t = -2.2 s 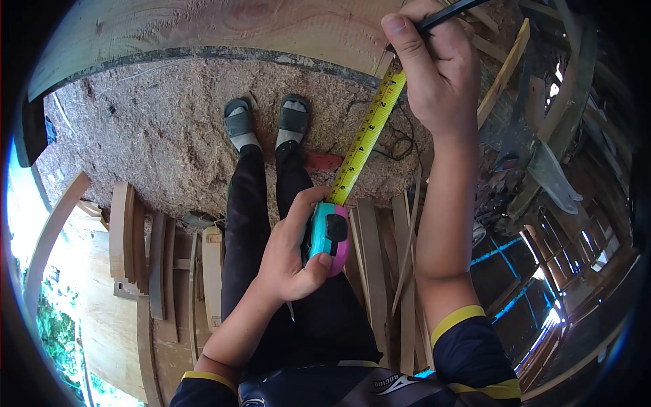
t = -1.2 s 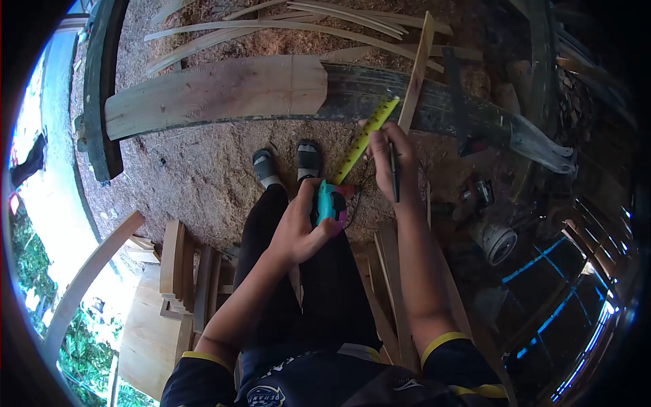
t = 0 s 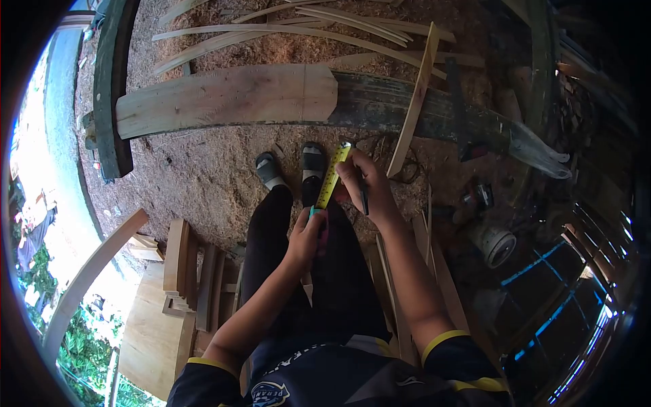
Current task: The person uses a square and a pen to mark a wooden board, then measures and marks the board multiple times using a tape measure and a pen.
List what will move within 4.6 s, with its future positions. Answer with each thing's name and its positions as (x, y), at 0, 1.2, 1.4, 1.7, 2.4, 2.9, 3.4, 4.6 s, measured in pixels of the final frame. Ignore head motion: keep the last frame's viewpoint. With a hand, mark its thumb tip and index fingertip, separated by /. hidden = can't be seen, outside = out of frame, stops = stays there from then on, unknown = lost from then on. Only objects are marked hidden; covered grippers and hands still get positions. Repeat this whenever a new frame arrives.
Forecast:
teal and pink tape measure: (319, 226) (311, 203) (311, 203) (310, 202) (341, 191) (376, 109) (329, 86) (358, 177)
black pen: (362, 190) (324, 203) (328, 205) (324, 202) (345, 199) (415, 129) (373, 99) (383, 194)
wide wooden board with clipped corners: (232, 97) (232, 97) (232, 97) (232, 97) (232, 97) (232, 97) (232, 97) (252, 91)
left hand: (320, 211)/(324, 214) (295, 195)/(311, 192) (297, 193)/(310, 196) (294, 197)/(303, 197) (268, 155)/(264, 130) (251, 122)/(250, 121) (259, 142)/(267, 136) (271, 109)/(247, 60)
right hand: (338, 164)/(337, 165) (313, 188)/(321, 192) (318, 191)/(322, 192) (317, 187)/(320, 192) (330, 200)/(349, 186) (359, 120)/(369, 94) (323, 87)/(332, 61) (358, 176)/(362, 157)

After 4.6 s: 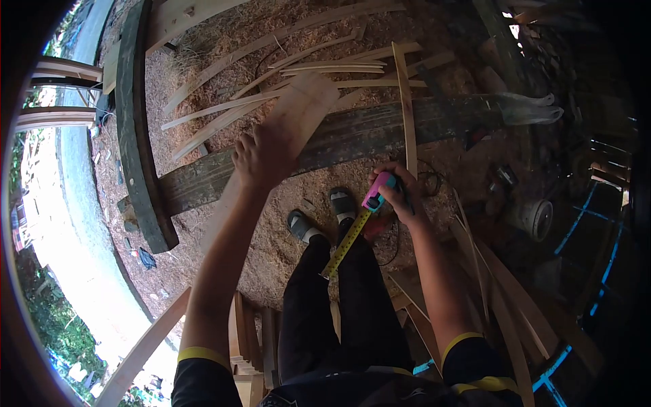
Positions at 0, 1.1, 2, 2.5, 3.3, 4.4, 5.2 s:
teal and pink tape measure: (379, 190) (378, 175) (377, 168) (384, 166) (212, 233) (187, 239) (202, 240)
black pen: (405, 196) (405, 172) (411, 166) (416, 173) (224, 259) (209, 255) (192, 172)
wide wooden board with clipped corners: (271, 153) (273, 170) (282, 185) (280, 156) (283, 159) stops
left hand: (292, 160)/(260, 125) (248, 194)/(277, 130) (272, 207)/(245, 162) (268, 179)/(235, 140) (194, 239)/(188, 215) (185, 237)/(182, 214) (203, 238)/(197, 219)
right hand: (379, 188)/(377, 173) (382, 165)/(381, 155) (390, 149)/(384, 145) (399, 155)/(397, 152) (207, 245)/(222, 232) (202, 232)/(209, 219) (182, 174)/(182, 169)

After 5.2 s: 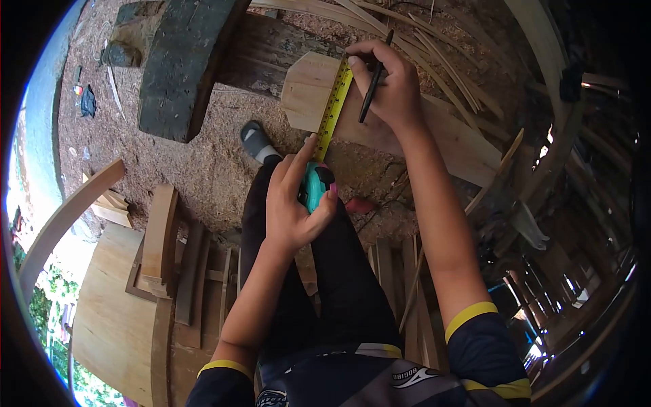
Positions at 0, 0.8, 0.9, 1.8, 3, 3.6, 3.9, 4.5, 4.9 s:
black pen: (375, 78) (368, 82) (368, 83) (367, 85) (354, 34) (376, 37) (375, 40) (372, 43) (371, 44)
left hand: (335, 194)/(309, 138) (324, 206)/(313, 140) stops
right hand: (351, 60)/(353, 52) (343, 62)/(345, 60) (343, 62)/(345, 61) (342, 64)/(345, 63) (337, 39)/(334, 54) (337, 60)/(338, 60) (335, 61)/(339, 65) stops

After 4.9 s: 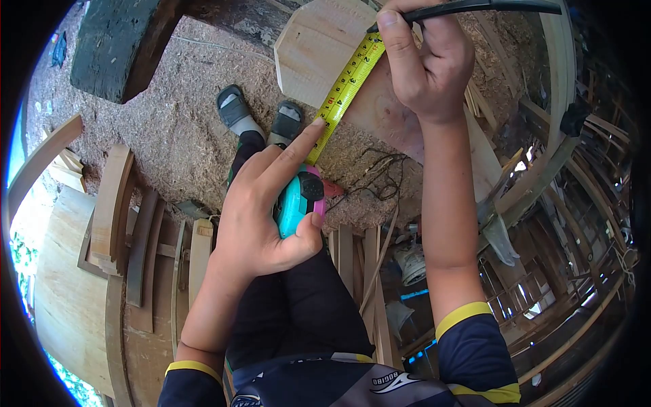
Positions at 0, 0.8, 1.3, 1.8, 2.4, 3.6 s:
teal and pink tape measure: (301, 201) (302, 200) (302, 200) (312, 233) (303, 252) (356, 271)
black pen: (456, 8) (415, 12) (409, 14) (499, 73) (366, 273) (395, 299)
left hand: (318, 225)/(313, 125) (315, 225)/(313, 126) (317, 223)/(314, 126) (333, 251)/(321, 158) (287, 262)/(237, 135) (354, 299)/(322, 199)
right hand: (389, 13)/(388, 23) (390, 9)/(390, 16) (388, 7)/(388, 14) (461, 44)/(456, 30) (342, 281)/(381, 251) (344, 303)/(391, 287)

